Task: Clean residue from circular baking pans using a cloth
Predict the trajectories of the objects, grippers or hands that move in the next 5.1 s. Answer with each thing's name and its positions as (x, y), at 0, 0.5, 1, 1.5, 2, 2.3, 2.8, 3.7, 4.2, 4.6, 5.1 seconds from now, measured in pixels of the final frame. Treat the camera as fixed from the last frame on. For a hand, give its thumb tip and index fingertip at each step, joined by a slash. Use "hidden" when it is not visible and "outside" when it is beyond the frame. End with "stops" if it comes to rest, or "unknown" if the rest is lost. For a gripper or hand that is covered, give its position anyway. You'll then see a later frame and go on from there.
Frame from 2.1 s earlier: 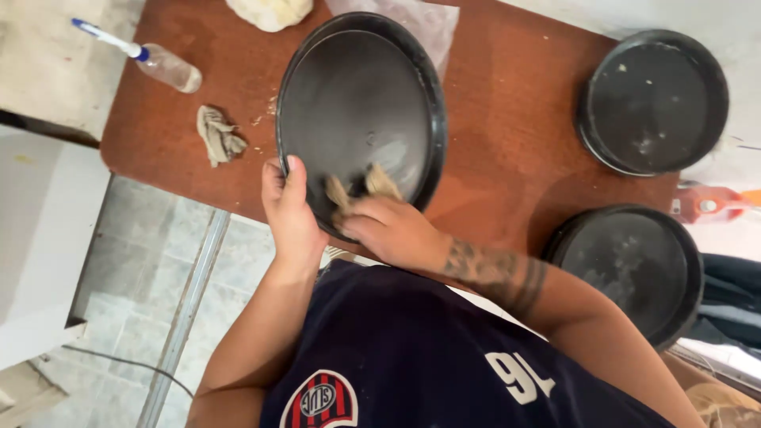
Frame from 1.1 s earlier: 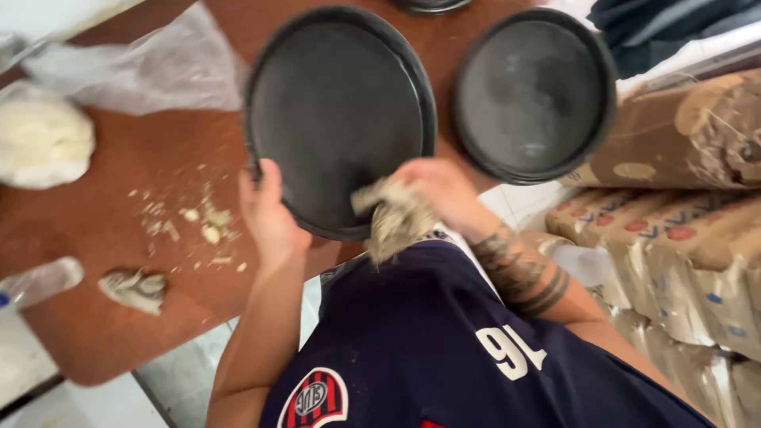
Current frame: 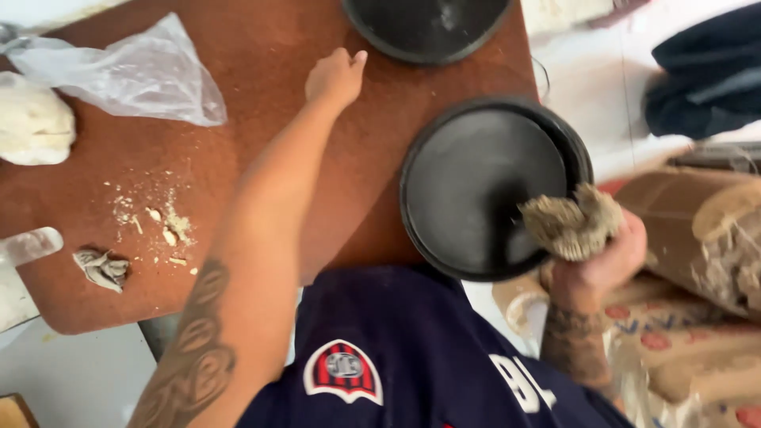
frayed beige cloth: (573, 224) (570, 234) (552, 215) (378, 230) (241, 288) (135, 284) outside (50, 283) (48, 307) (59, 193) (104, 343)
round black baking pan: (428, 14) outside (264, 69) (56, 246) (28, 233) (37, 230) (94, 231) (11, 251) (4, 254) outside (25, 248)
left hand: (364, 52)/(351, 70) (359, 8)/(353, 24) (190, 119)/(186, 116) (25, 291)/(8, 276) outside outside (30, 327)/(39, 298) outside outside outside outside
right hand: (600, 209)/(599, 212) (607, 227)/(600, 225) (567, 200)/(574, 189) (399, 217)/(389, 213) (245, 276)/(238, 274) (144, 294)/(129, 273) outside (57, 308)/(61, 304) (70, 309)/(46, 316) (92, 210)/(65, 196) (69, 329)/(79, 316)

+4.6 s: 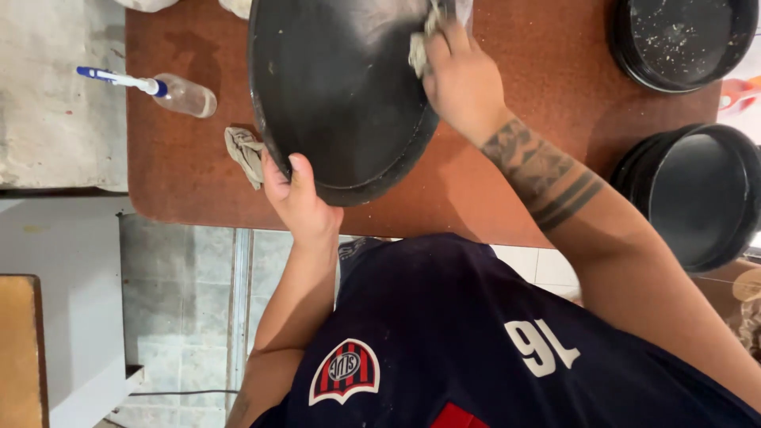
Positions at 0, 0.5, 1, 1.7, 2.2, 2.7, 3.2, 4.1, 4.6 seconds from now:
frayed beige cloth: (424, 42) (395, 211) (421, 37) (388, 52) (466, 201) outside outside outside outside
round black baking pan: (345, 83) (395, 76) (360, 97) (374, 98) (440, 94) (684, 175) (705, 199) (704, 206) (704, 206)
round black baking pan: (686, 30) (686, 30) (686, 30) (686, 30) (686, 30) (686, 30) (686, 30) (704, 35) (692, 23)
left hand: (291, 149)/(279, 128) (352, 141)/(339, 129) (309, 161)/(294, 138) (323, 145)/(307, 131) (365, 113)/(358, 103) (640, 131)/(630, 133) (660, 164)/(629, 161) (629, 39)/(621, 51) (626, 1)/(615, 9)
right hand: (433, 73)/(433, 47) (366, 182)/(373, 174) (439, 30)/(441, 25) outside (477, 177)/(465, 175) outside outside outside outside

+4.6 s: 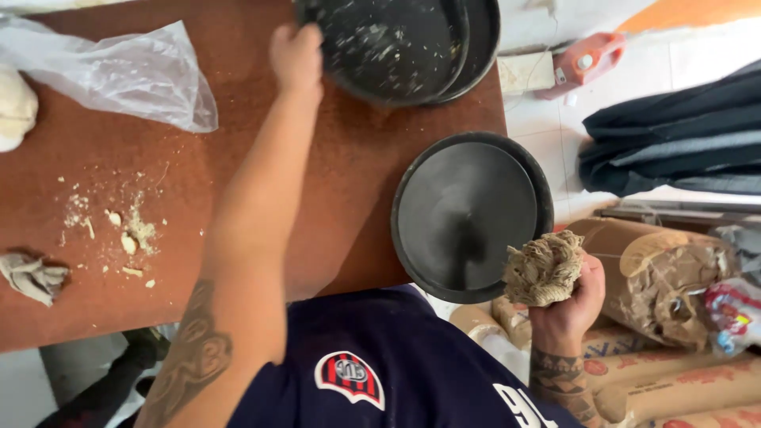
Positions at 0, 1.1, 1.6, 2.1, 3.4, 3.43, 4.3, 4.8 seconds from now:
frayed beige cloth: (543, 269) (242, 309) (18, 270) outside outside outside (67, 183) (49, 218)
round black baking pan: (383, 36) outside outside outside outside outside outside outside
left hand: (312, 31)/(312, 38) outside outside outside outside outside outside outside
right hand: (578, 262)/(571, 261) (252, 294)/(256, 302) (64, 308)/(16, 283) outside outside outside (40, 165)/(83, 163) (37, 199)/(27, 189)

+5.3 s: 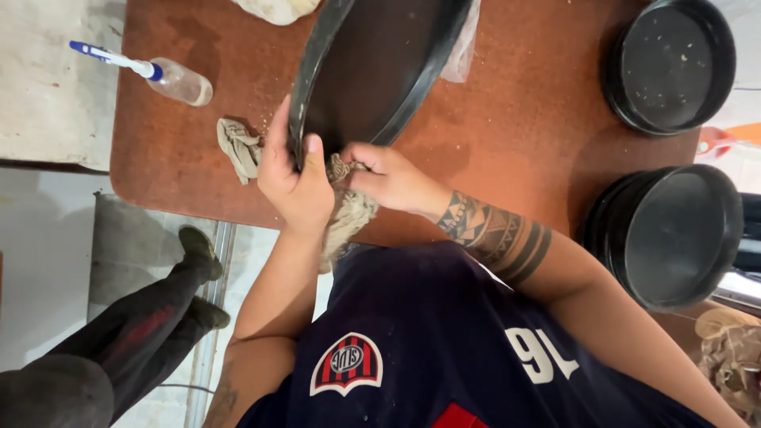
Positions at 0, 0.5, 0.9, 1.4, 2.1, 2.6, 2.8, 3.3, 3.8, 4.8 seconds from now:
frayed beige cloth: (347, 208) (419, 15) (367, 65) (355, 82) (444, 186) (611, 270) outside outside outside outside
round black baking pan: (380, 65) (372, 88) (354, 88) (338, 69) (348, 102) (591, 99) (690, 188) (707, 237) (686, 243) (680, 246)
round black baking pan: (674, 64) (674, 64) (674, 64) (674, 64) (674, 64) (674, 64) (674, 64) (674, 64) (674, 64) (693, 84)
left hand: (309, 132)/(280, 103) (309, 131)/(290, 100) (309, 157)/(271, 96) (288, 150)/(241, 84) (289, 148)/(265, 99) (486, 132)/(482, 67) (621, 179)/(626, 142) (666, 219)/(655, 192) (628, 207)/(632, 182) (624, 80)/(606, 85)
right hand: (340, 180)/(339, 174) outside outside/(391, 4) (367, 91)/(386, 91) (461, 178)/(450, 168) (643, 282)/(640, 273) outside outside outside outside

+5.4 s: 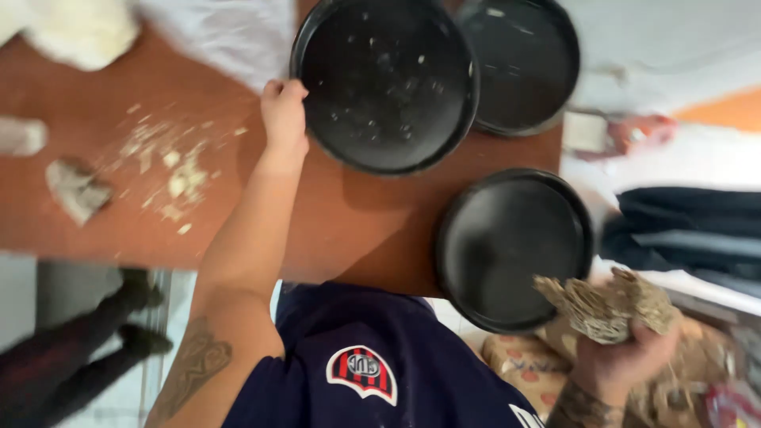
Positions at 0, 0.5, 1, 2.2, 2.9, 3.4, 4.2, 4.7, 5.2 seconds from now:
frayed beige cloth: (609, 304) (397, 250) (334, 268) (62, 20) (107, 195) (83, 176) (115, 184) (16, 113) (150, 48)
round black baking pan: (384, 81) outside outside (59, 138) (10, 111) (26, 99) outside outside outside
left hand: (300, 88)/(293, 92) (8, 163)/outside outside (25, 185)/(51, 169) (8, 169)/(15, 170) (17, 168)/(19, 158) outside outside outside
right hand: (632, 320)/(644, 291) (404, 235)/(405, 228) (340, 283)/(352, 245) (87, 47)/(94, 38) (88, 220)/(89, 215) (61, 213)/(64, 198) (112, 200)/(117, 172) (15, 141)/(5, 98) (178, 63)/(166, 46)

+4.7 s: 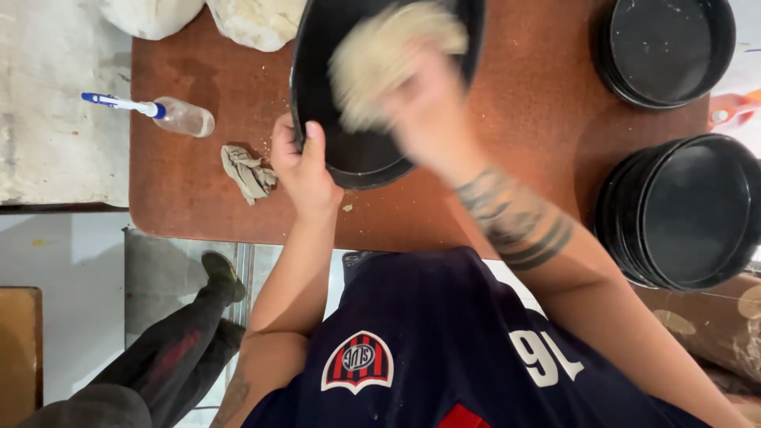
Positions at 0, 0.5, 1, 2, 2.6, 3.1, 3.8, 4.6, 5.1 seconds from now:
frayed beige cloth: (383, 62) outside outside outside outside outside outside (681, 201) (472, 183)
round black baking pan: (380, 77) (381, 74) (396, 70) (725, 187) (703, 214) stops
round black baking pan: (669, 43) (669, 43) (669, 43) (669, 43) (669, 43) (674, 41) (652, 30) (332, 149) (279, 106)
left hand: (311, 124)/(310, 127) (300, 136)/(299, 130) (326, 133)/(319, 130) (648, 147)/(634, 145) (637, 185)/(601, 171) (627, 55)/(594, 66) (587, 32)/(577, 41) (339, 173)/(329, 153) (231, 162)/(229, 160)
right hand: (369, 91)/(380, 46) (520, 12)/outside (459, 21)/outside outside outside outside outside (716, 204)/(698, 181) (492, 188)/(486, 158)

